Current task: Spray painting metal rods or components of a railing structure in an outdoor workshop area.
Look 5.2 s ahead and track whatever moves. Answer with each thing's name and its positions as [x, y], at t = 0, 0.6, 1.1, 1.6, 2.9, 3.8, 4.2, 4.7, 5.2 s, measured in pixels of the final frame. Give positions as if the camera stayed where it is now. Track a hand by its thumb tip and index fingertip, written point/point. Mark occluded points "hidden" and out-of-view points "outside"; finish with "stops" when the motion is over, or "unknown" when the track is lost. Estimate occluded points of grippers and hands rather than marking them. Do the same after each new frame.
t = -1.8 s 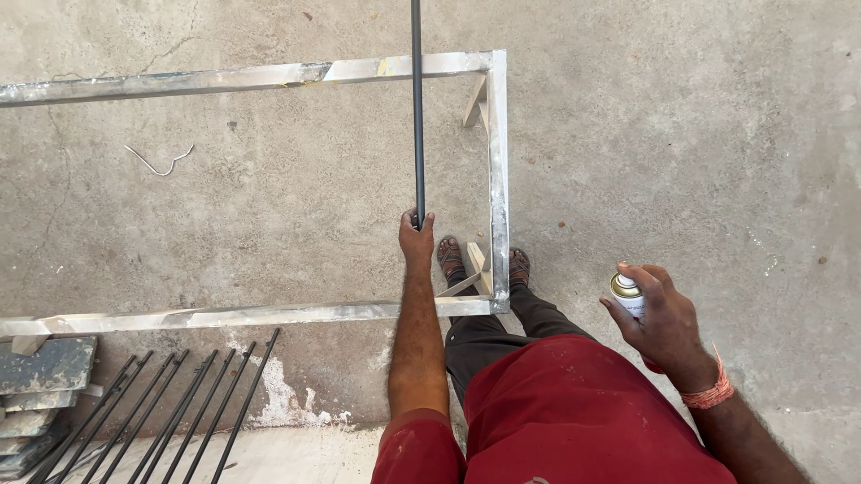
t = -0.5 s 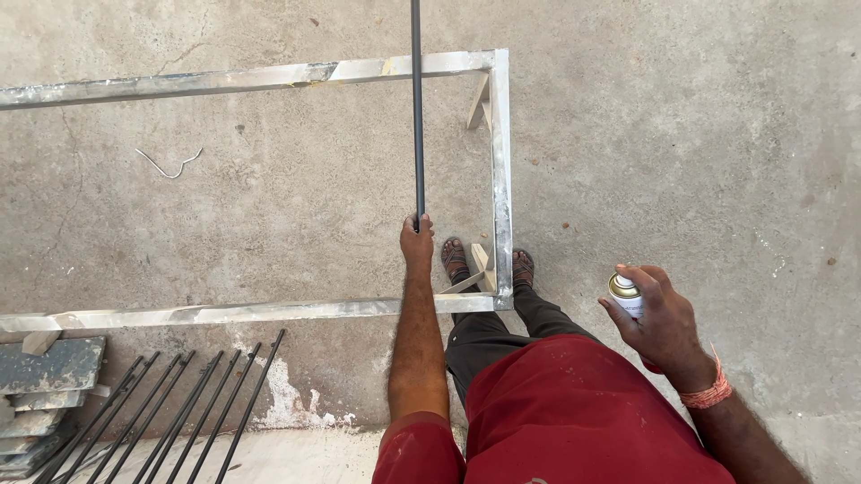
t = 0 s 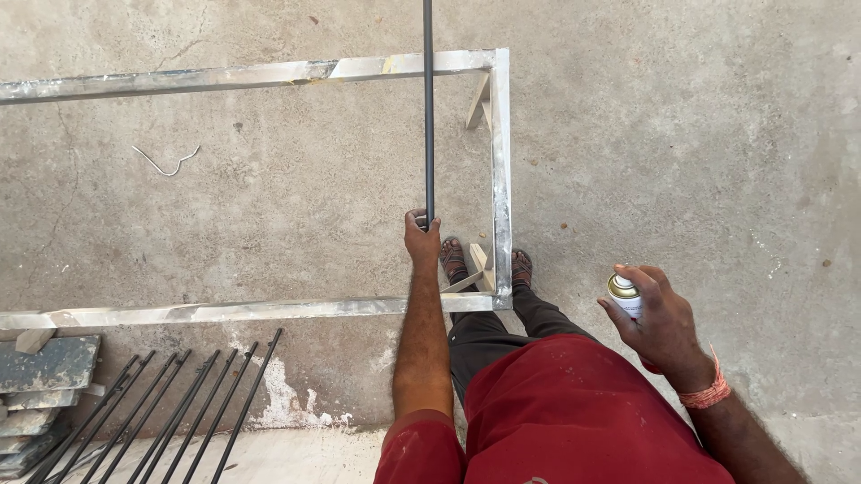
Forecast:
long black metal rod: [429, 118] [426, 119] [424, 118] [424, 120] [416, 92] stops
spray paint can: [627, 294] [624, 293] [624, 291] [626, 287] [621, 285] [622, 283] [622, 278] [620, 276] [619, 269]
left hand: [437, 219]/[424, 213] [434, 219]/[424, 215] [429, 217]/[427, 214] [432, 224]/[423, 220] [422, 167]/[417, 164] [424, 166]/[417, 162] [424, 172]/[420, 168] [425, 174]/[418, 168] [426, 179]/[416, 170]
right hand: [599, 304]/[625, 266] [598, 304]/[622, 266] [598, 302]/[622, 266] [598, 298]/[623, 261] [596, 295]/[621, 257] [595, 294]/[621, 255] [595, 289]/[620, 251] [593, 288]/[616, 248] [593, 281]/[615, 241]

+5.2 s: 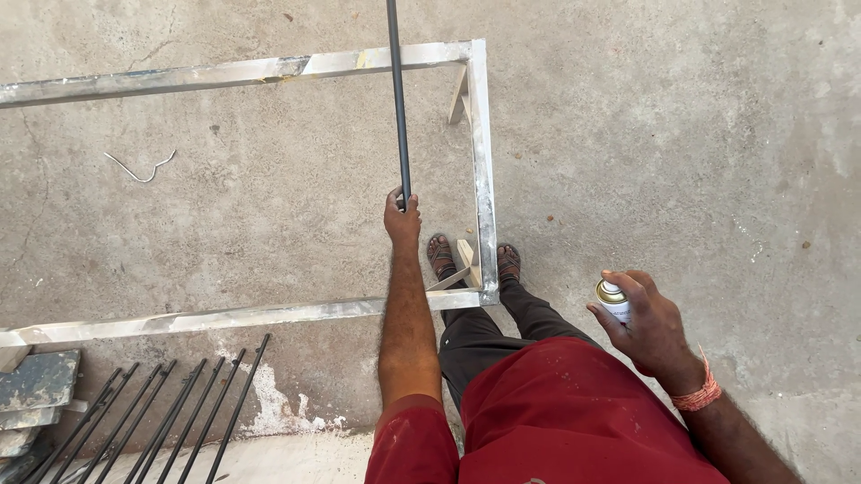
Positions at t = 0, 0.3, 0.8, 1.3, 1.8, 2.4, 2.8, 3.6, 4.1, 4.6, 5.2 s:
long black metal rod: [400, 108] [398, 124] [411, 194] [415, 208] [416, 211] [411, 200] [418, 190] [417, 172] stops
spray paint can: [615, 300] [620, 294] [636, 282] [635, 292] [643, 296] [645, 309] [644, 309] [641, 308] stops
left hand: [414, 197]/[404, 187] [409, 218]/[403, 208] [396, 278]/[380, 271] [425, 313]/[425, 315] [429, 308]/[434, 320] [427, 305]/[429, 319] [434, 297]/[432, 308] [432, 291]/[436, 302] [434, 288]/[434, 296] [440, 288]/[433, 296] [427, 288]/[434, 294]
right hand: [589, 310]/[610, 273] [594, 305]/[615, 267] [605, 294]/[631, 259] [607, 300]/[627, 267] [615, 308]/[633, 276] [620, 321]/[634, 287] [618, 322]/[635, 288] [614, 319]/[635, 288] [611, 320]/[630, 289] stops

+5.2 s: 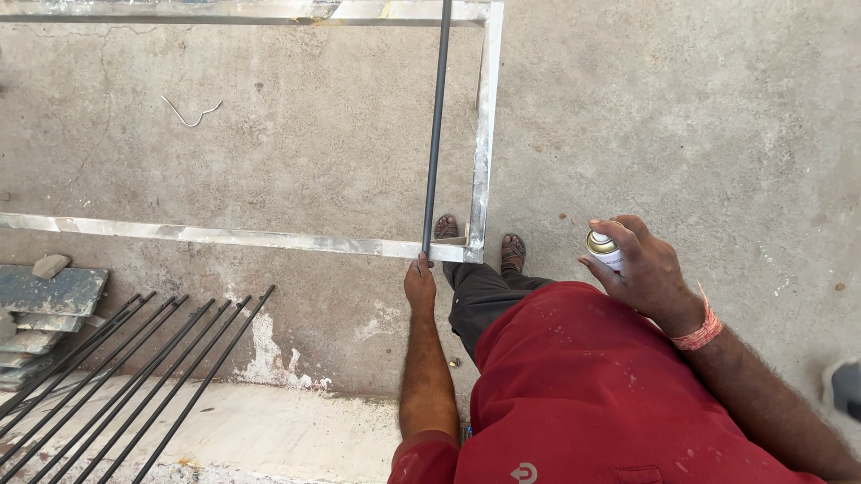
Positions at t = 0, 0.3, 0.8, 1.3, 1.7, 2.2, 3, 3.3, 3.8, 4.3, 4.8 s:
long black metal rod: [436, 137] [435, 137] [435, 135] [436, 132] [435, 132] [440, 131] [446, 113] [453, 96] [447, 88] [437, 77] [482, 65]
spray paint can: [607, 249] [608, 249] [610, 249] [612, 249] [611, 247] [609, 247] [604, 238] [605, 237] [604, 236] [619, 225] [742, 99]
left hand: [422, 253]/[429, 263] [423, 252]/[428, 263] [426, 253]/[426, 265] [427, 251]/[423, 263] [425, 252]/[425, 265] [429, 248]/[401, 256] [439, 227]/[428, 227] [445, 200]/[437, 200] [435, 185]/[440, 187] [439, 201]/[439, 213] [470, 233]/[466, 240]
right hand: [580, 263]/[597, 223] [582, 263]/[599, 222] [583, 264]/[603, 223] [584, 262]/[605, 222] [583, 261]/[604, 221] [582, 260]/[603, 221] [579, 253]/[600, 213] [578, 249]/[599, 210] [578, 247]/[601, 208] [591, 239]/[616, 197] [681, 106]/[758, 37]

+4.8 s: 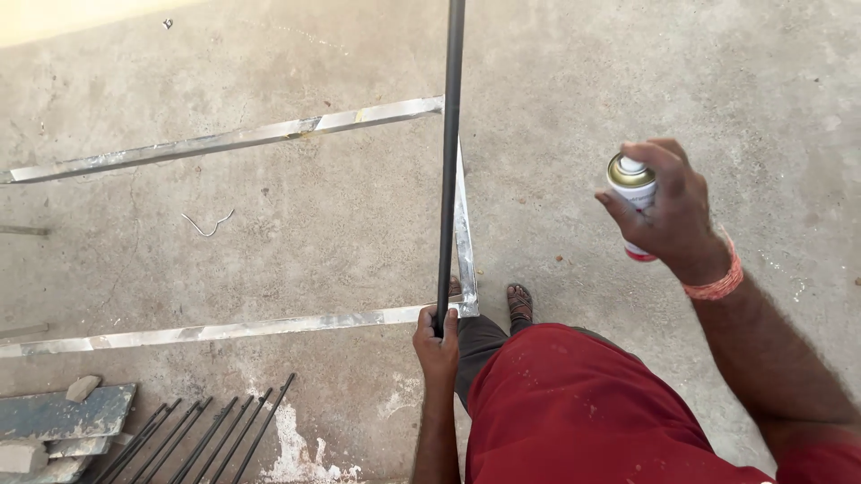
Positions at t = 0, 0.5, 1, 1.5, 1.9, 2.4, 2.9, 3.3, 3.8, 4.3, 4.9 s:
long black metal rod: [449, 168] [496, 199] [524, 202] [532, 204] [540, 206] [542, 215] [560, 230] [532, 228] [528, 224] [542, 209] [501, 228]
spray paint can: [634, 192] [680, 153] [749, 154] [782, 163] [719, 197] [702, 211] [633, 292] [698, 273] [648, 288] [657, 289] [649, 289]
left hand: [450, 307]/[448, 314] [469, 317]/[459, 318] [468, 321]/[453, 324] [455, 316]/[440, 317] [454, 314]/[439, 318] [439, 315]/[428, 320] [441, 313]/[427, 319] [461, 310]/[442, 311] [459, 312]/[443, 312] [446, 325]/[429, 332] [433, 315]/[415, 324]
right hand: [594, 198]/[630, 151] [627, 172]/[668, 134] [689, 163]/[741, 138] [708, 164]/[772, 136] [660, 202]/[709, 176] [654, 220]/[695, 194] [606, 304]/[624, 280] [653, 274]/[707, 244] [613, 297]/[652, 256] [620, 300]/[657, 255] [616, 302]/[647, 259]

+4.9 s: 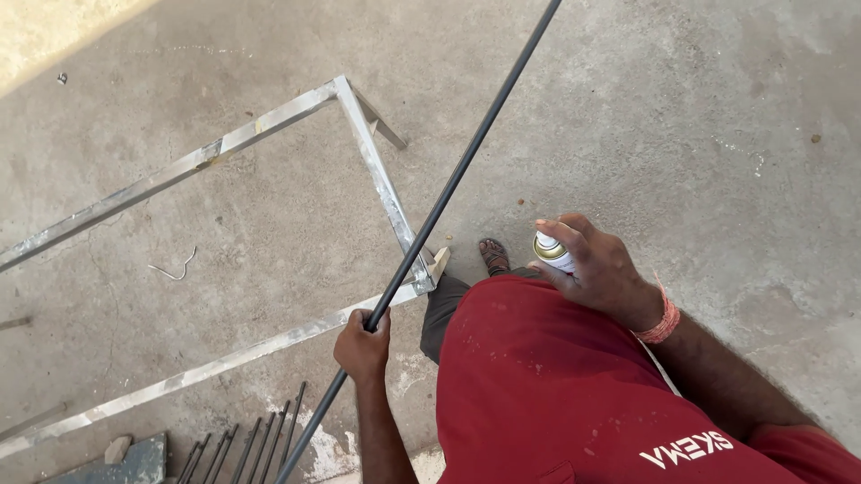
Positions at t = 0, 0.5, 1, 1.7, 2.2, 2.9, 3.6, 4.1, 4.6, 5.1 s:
long black metal rod: [437, 210] [426, 250] [445, 252] [447, 307] [428, 363] [428, 353] [423, 361] [398, 353] [325, 353] [223, 288]
spray paint can: [556, 251] [570, 252] [559, 249] [543, 266] [488, 320] [446, 315] [449, 320] [445, 349] [458, 349] [430, 390]
left hand: [388, 310]/[372, 322] [407, 306]/[392, 317] [439, 322]/[427, 336] [464, 344]/[459, 359] [446, 388]/[442, 399] [444, 389]/[439, 400] [438, 396]/[428, 407] [424, 412]/[417, 430] [360, 402]/[354, 413] [251, 316]/[247, 289]
right hand: [532, 269]/[543, 224] [543, 262]/[557, 218] [539, 262]/[530, 216] [534, 280]/[510, 250] [490, 330]/[458, 313] [454, 323]/[418, 309] [461, 329]/[421, 316] [456, 359]/[411, 348] [464, 365]/[428, 344] [417, 394]/[409, 359]

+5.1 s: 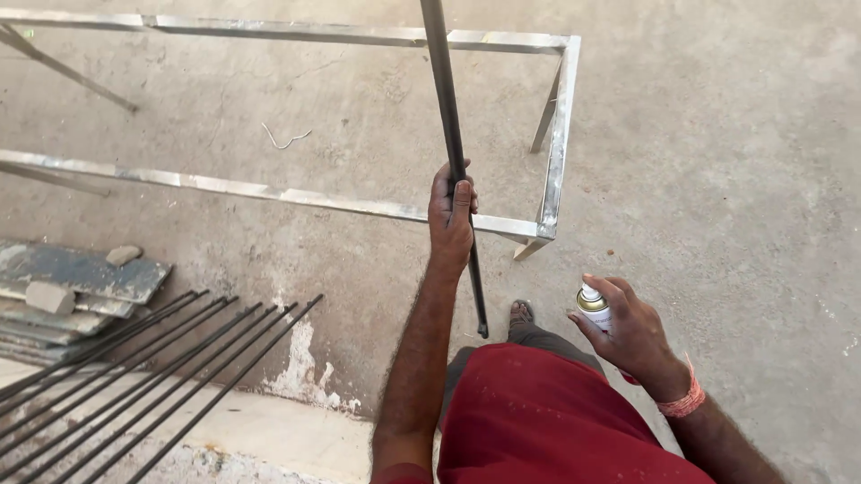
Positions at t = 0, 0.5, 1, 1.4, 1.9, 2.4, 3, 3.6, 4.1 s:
long black metal rod: [453, 145] [453, 113] [476, 205] [477, 222] [478, 200] [484, 197] [484, 198] [507, 206] [513, 209]
spray paint can: [596, 308] [519, 347] [470, 401] [460, 402] [428, 424] [417, 424] [415, 436] [403, 446] [411, 447]
left hand: [466, 178]/[466, 158] [490, 208]/[487, 194] [481, 250]/[484, 239] [483, 240]/[482, 234] [487, 237]/[484, 230] [494, 249]/[490, 237] [492, 257]/[494, 248] [501, 293]/[498, 273] [508, 292]/[506, 280]
right hand: [573, 312]/[592, 269] [502, 333]/[544, 320] [464, 381]/[501, 398] [449, 382]/[485, 401] [423, 403]/[453, 425] [409, 403]/[444, 424] [406, 415]/[440, 434] [398, 419]/[430, 451] [405, 419]/[440, 450]

